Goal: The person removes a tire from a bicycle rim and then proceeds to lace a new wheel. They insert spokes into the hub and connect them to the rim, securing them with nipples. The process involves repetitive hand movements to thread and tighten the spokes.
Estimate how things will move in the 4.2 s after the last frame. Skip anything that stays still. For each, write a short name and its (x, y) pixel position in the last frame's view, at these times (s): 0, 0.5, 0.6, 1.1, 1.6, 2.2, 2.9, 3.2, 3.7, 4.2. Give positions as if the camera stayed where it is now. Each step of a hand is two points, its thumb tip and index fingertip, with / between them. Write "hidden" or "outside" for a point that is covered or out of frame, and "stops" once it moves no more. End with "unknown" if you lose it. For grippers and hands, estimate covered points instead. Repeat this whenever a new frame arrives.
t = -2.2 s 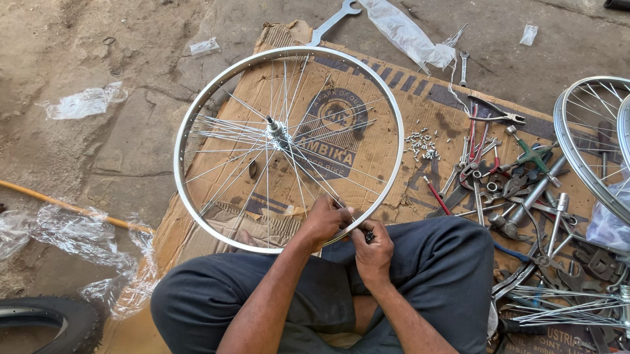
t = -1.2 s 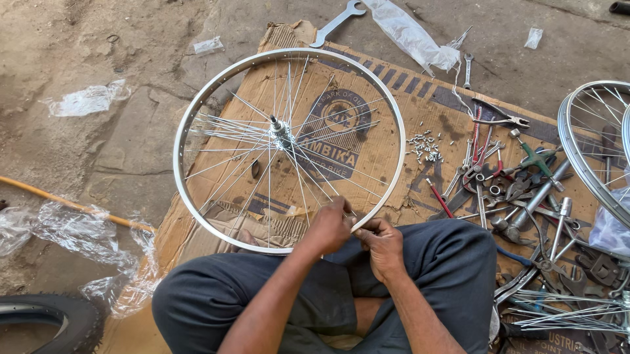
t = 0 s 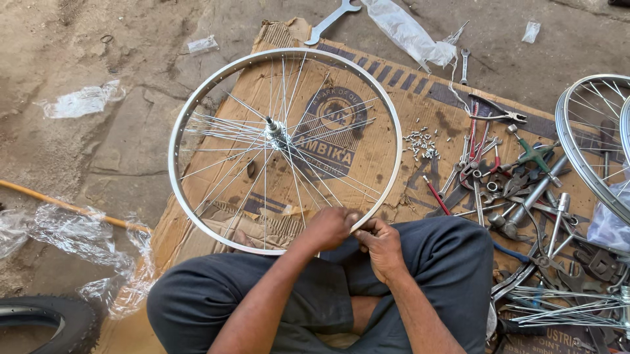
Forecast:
left hand: (355, 216)/(349, 222) (350, 208)/(348, 214) (350, 218)/(348, 222) (354, 219)/(344, 221) (354, 224)/(343, 228) (352, 239)/(348, 236) (332, 245)/(330, 246) (314, 245)/(314, 243) stops
right hand: (355, 231)/(357, 228) (357, 230)/(359, 226) (356, 230)/(358, 227) (355, 232)/(357, 231) (355, 236)/(356, 235) (316, 195)/(327, 184) (294, 197)/(294, 205) (279, 189)/(286, 197) (281, 178)/(292, 185) (316, 149)/(329, 152)

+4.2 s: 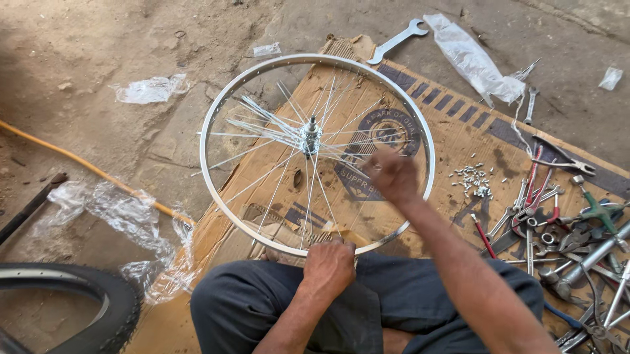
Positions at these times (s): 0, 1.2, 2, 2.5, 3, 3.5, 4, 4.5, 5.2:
silver bicycle wheel with hub and loose spokes: (317, 156) (315, 155) (313, 161) (312, 167) (316, 176) (324, 176) stops
left hand: (349, 258)/(346, 255) (351, 256)/(350, 250) (342, 262)/(341, 265) (324, 268)/(323, 270) (337, 200)/(325, 196) (342, 194)/(337, 193) (340, 194)/(336, 194) (339, 193)/(336, 192) (340, 194)/(336, 188)
right hand: (360, 163)/(372, 166) (336, 206)/(349, 205) (323, 213)/(331, 210) (381, 179)/(381, 180) (346, 232)/(350, 235) (338, 159)/(346, 165) (336, 157)/(344, 161) (335, 152)/(340, 152) (361, 183)/(357, 188)

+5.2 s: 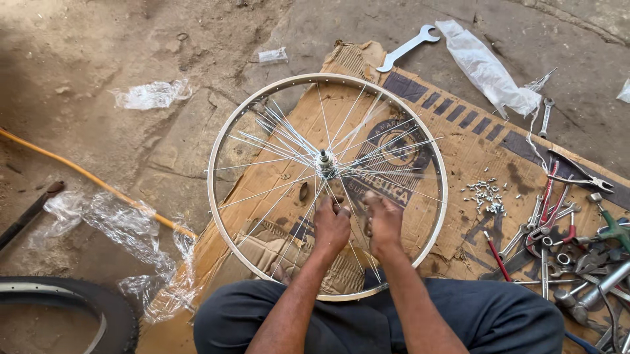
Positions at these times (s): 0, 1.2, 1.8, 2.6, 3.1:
silver bicycle wheel with hub and loose spokes: (328, 187) (323, 187) (333, 183) (323, 177) (319, 177)
left hand: (346, 207)/(342, 200) (366, 260)/(357, 271) (378, 262)/(370, 265) (379, 252)/(372, 253) (380, 251)/(373, 252)
right hand: (368, 196)/(364, 200) (416, 259)/(410, 253) (452, 245)/(450, 243) (395, 278)/(396, 272) (391, 275)/(392, 268)

